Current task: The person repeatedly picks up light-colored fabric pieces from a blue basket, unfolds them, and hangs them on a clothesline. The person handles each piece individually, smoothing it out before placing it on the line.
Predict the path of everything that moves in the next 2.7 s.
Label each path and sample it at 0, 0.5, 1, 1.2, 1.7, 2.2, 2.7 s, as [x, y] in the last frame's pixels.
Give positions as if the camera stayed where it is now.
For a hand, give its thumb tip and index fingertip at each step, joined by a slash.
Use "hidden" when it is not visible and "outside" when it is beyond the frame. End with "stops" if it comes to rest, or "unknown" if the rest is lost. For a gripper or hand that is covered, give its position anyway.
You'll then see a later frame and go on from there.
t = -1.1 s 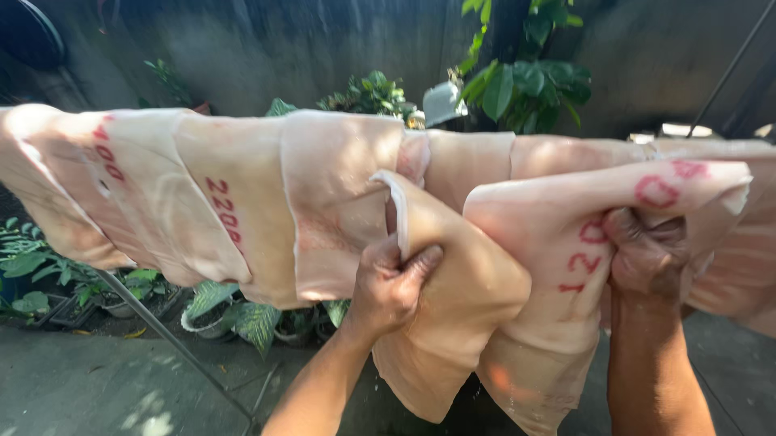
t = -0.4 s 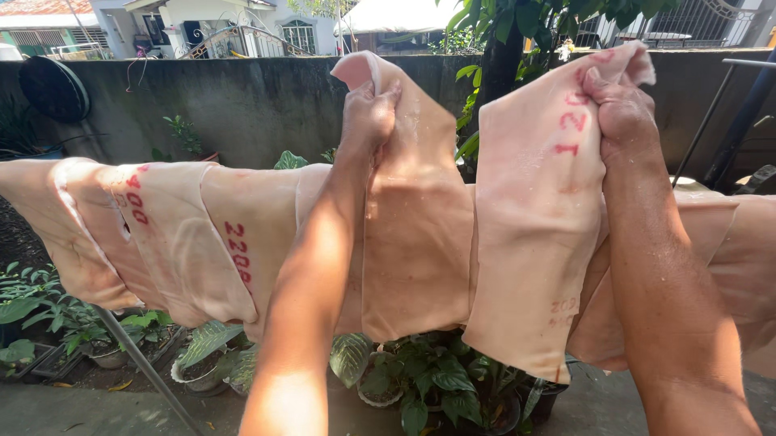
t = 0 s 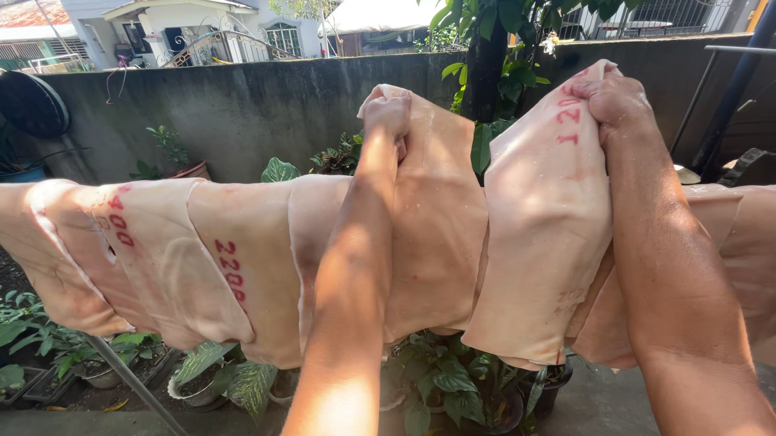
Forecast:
tan pig skin sheet: [430, 212] [418, 247] [398, 277] stops
pale pig skin sheet stamped 1200: [543, 224] [535, 265] [519, 263] [524, 267] [557, 277] [531, 271] [551, 264]
left hand: [414, 124]/[414, 138] [435, 152]/[412, 175] [475, 237]/[483, 176] [474, 239]/[479, 182] [490, 241]/[487, 193] [512, 229]/[505, 183] [633, 375]/[636, 351]
right hand: [569, 85]/[566, 86] [520, 168]/[538, 168] [561, 226]/[612, 192] [568, 222]/[615, 183] [612, 214]/[622, 198] [570, 240]/[597, 204] [705, 375]/[737, 356]

